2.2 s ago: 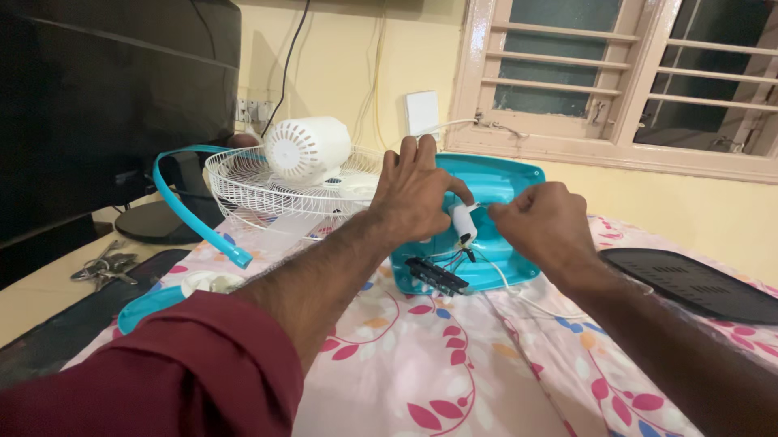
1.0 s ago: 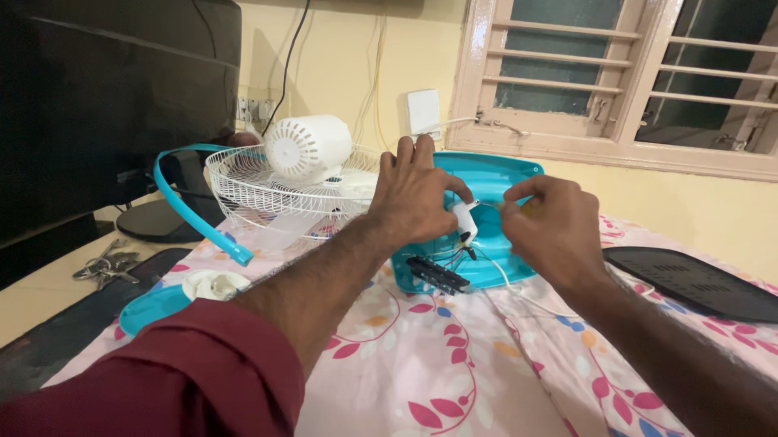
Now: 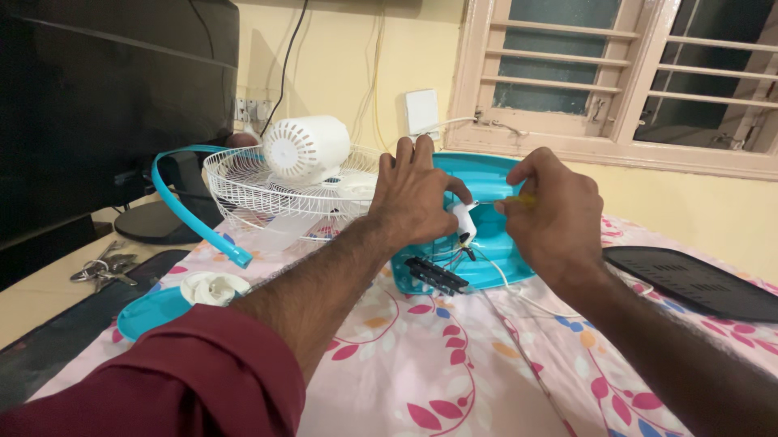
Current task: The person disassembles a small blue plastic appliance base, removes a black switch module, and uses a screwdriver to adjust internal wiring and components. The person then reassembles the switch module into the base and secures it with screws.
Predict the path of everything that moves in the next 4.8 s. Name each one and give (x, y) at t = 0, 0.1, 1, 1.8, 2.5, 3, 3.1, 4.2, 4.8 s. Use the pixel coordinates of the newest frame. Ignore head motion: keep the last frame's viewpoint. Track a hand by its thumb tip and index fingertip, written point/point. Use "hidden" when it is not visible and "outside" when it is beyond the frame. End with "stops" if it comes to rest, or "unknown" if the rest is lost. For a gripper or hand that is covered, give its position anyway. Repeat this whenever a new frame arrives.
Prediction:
yellow-handled screwdriver: (518, 199) (519, 199) (514, 204) (513, 201) (500, 203) (510, 207) (513, 211) (497, 191) (495, 199)
left hand: (446, 230)/(466, 205) (445, 228)/(466, 206) (448, 231)/(468, 205) (449, 231)/(467, 204) (449, 231)/(467, 206) (449, 231)/(468, 206) (449, 229)/(468, 206) (451, 229)/(466, 205) (444, 229)/(450, 210)
right hand: (499, 206)/(518, 180) (495, 201)/(512, 171) (482, 200)/(510, 180) (519, 210)/(507, 179) (500, 197)/(512, 182) (499, 212)/(503, 189) (505, 222)/(514, 203) (482, 205)/(489, 223) (478, 213)/(489, 215)

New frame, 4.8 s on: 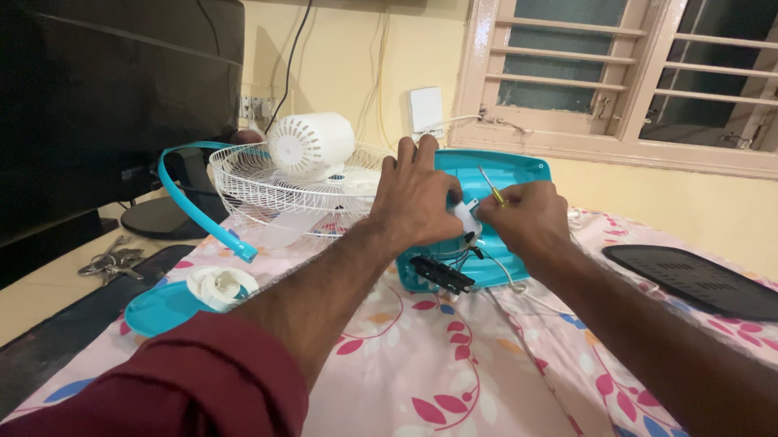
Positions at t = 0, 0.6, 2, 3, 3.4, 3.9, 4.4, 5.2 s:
yellow-handled screwdriver: (498, 197) (614, 225) (654, 233) (518, 260) (510, 262) (516, 260) (512, 266) (540, 248)
white cylindrical capacitor: (467, 218) (455, 224) (444, 246) (460, 244) (466, 245) (466, 252) (472, 271) (489, 283)
black switch module with white buttons: (442, 273) (442, 273) (442, 273) (456, 283) (453, 273) (453, 269) (446, 269) (462, 289)
left hand: (447, 226)/(454, 208) (423, 221)/(441, 212) (424, 226)/(441, 212) (488, 292)/(445, 246) (478, 286)/(457, 238) (473, 278)/(459, 241) (468, 278)/(458, 232) (462, 264)/(465, 224)
right hand: (481, 211)/(492, 213) (584, 245)/(585, 254) (613, 244)/(604, 256) (478, 267)/(487, 252) (472, 270)/(473, 237) (480, 282)/(481, 270) (471, 290)/(465, 271) (487, 243)/(488, 235)

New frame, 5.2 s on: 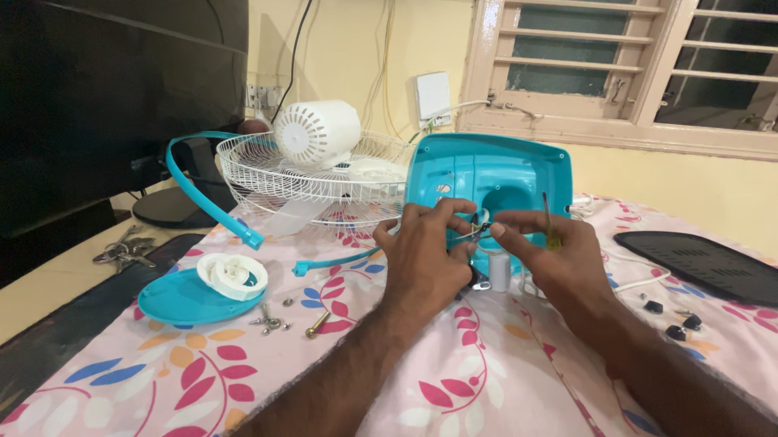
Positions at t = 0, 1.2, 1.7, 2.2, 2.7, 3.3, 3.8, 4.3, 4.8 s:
yellow-handled screwdriver: (551, 235) (538, 239) (538, 243) (529, 245) (540, 233) (545, 233) (526, 234) (535, 240) (543, 242)
black switch module with white buttons: (472, 277) (473, 284) (480, 289) (479, 290) (481, 291) (469, 282) (471, 288) (471, 288) (469, 280)
left hand: (472, 252)/(475, 211) (475, 236)/(472, 231) (487, 245)/(475, 217) (475, 248)/(476, 223) (481, 246)/(482, 228) (469, 236)/(466, 211) (470, 244)/(470, 220) (467, 247)/(464, 222) (445, 242)/(461, 223)
right hand: (496, 231)/(498, 223) (494, 243)/(488, 219) (488, 241)/(492, 236) (491, 239)/(490, 227) (493, 242)/(495, 245) (496, 238)/(501, 228) (490, 243)/(488, 244) (492, 240)/(482, 242) (491, 239)/(488, 239)

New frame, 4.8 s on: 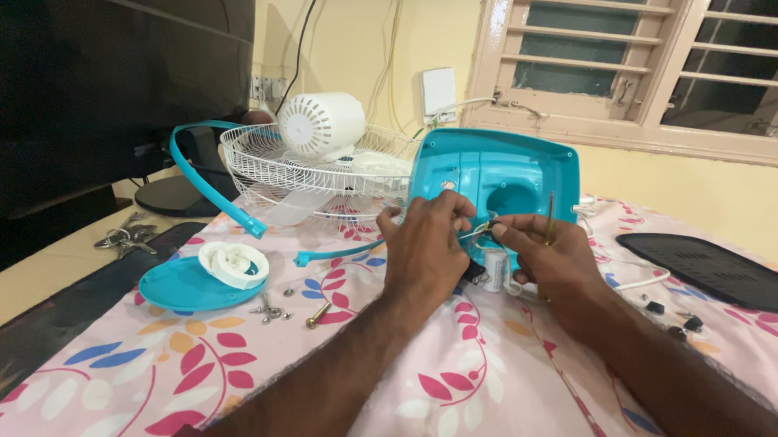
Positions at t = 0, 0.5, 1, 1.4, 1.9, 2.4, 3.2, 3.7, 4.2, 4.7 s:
yellow-handled screwdriver: (550, 235) (548, 230) (540, 236) (545, 231) (551, 241) (550, 243) (543, 270) (543, 268) (556, 237) (541, 239)
black switch module with white buttons: (473, 272) (472, 275) (473, 268) (462, 230) (464, 218) (478, 230) (485, 225) (482, 220) (474, 220) (472, 223)
left hand: (450, 233)/(468, 214) (442, 242)/(435, 237) (446, 238)/(440, 220) (461, 231)/(455, 195) (456, 215)/(456, 180) (461, 244)/(491, 197) (464, 207)/(447, 216) (454, 204)/(439, 237) (456, 233)/(452, 197) (437, 241)/(455, 206)
right hand: (498, 232)/(494, 232) (502, 239)/(495, 226) (488, 250)/(497, 223) (494, 241)/(503, 215) (497, 228)/(506, 210) (498, 227)/(491, 232) (523, 246)/(509, 220) (514, 216)/(494, 202) (509, 215)/(502, 220) (483, 244)/(490, 216)

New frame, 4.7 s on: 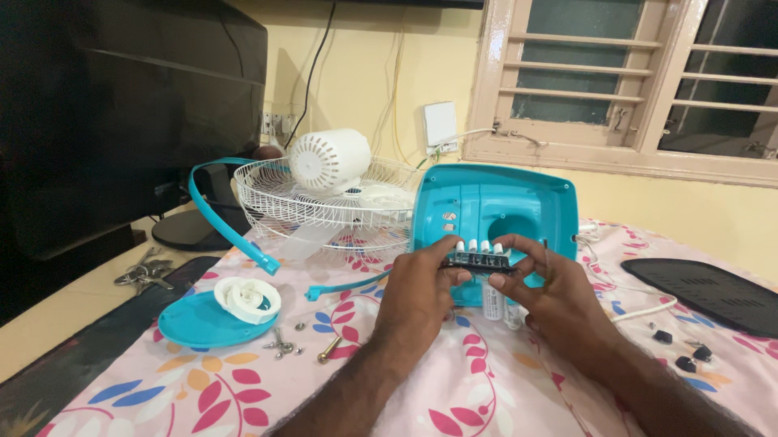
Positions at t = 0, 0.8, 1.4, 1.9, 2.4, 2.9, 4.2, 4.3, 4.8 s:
yellow-handled screwdriver: (546, 274) (539, 274) hidden hidden hidden hidden (556, 278) stops
black switch module with white buttons: (479, 259) (486, 263) (487, 265) (488, 265) (486, 267) (490, 270) (477, 255) stops
left hand: (445, 277)/(461, 242) (487, 284)/(471, 251) (483, 278)/(473, 252) (484, 277)/(471, 233) (478, 282)/(475, 247) (486, 286)/(482, 245) (456, 270)/(446, 248) (458, 268)/(455, 234) (447, 271)/(458, 237)
right hand: (490, 280)/(496, 252) (494, 280)/(498, 249) (487, 286)/(500, 256) (493, 288)/(497, 256) (487, 286)/(495, 249) (484, 285)/(497, 257) (497, 271)/(499, 248) (503, 270)/(509, 244) (518, 265)/(511, 259)

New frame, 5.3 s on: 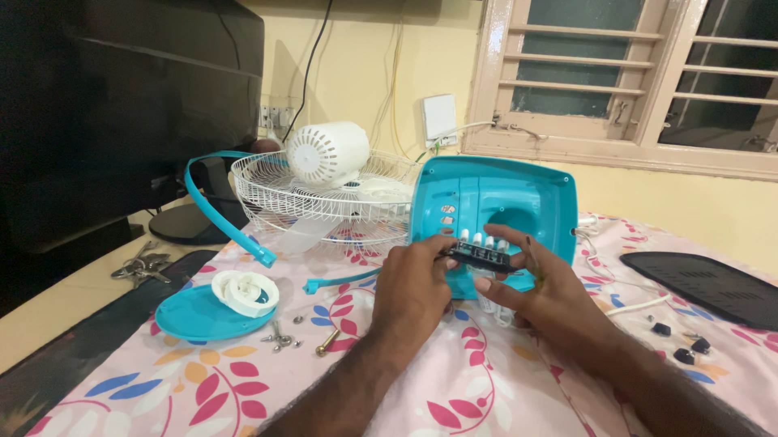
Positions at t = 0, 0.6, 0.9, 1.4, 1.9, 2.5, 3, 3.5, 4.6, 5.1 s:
yellow-handled screwdriver: (536, 268) (540, 271) (539, 272) (564, 262) (566, 260) (559, 261) (562, 260) (565, 260) (554, 264) (548, 265)
left hand: (447, 262)/(456, 244) (446, 264)/(455, 248) (444, 265)/(455, 251) (446, 261)/(443, 219) (447, 270)/(463, 228) (455, 282)/(481, 239) (458, 288)/(477, 245) (459, 282)/(482, 236) (456, 274)/(464, 238) (439, 265)/(443, 243)
right hand: (479, 284)/(491, 237) (484, 275)/(494, 250) (486, 276)/(494, 249) (503, 271)/(510, 267) (508, 275)/(514, 268) (491, 279)/(508, 249) (497, 286)/(512, 265) (499, 285)/(513, 264) (488, 287)/(498, 246) (488, 277)/(498, 253)

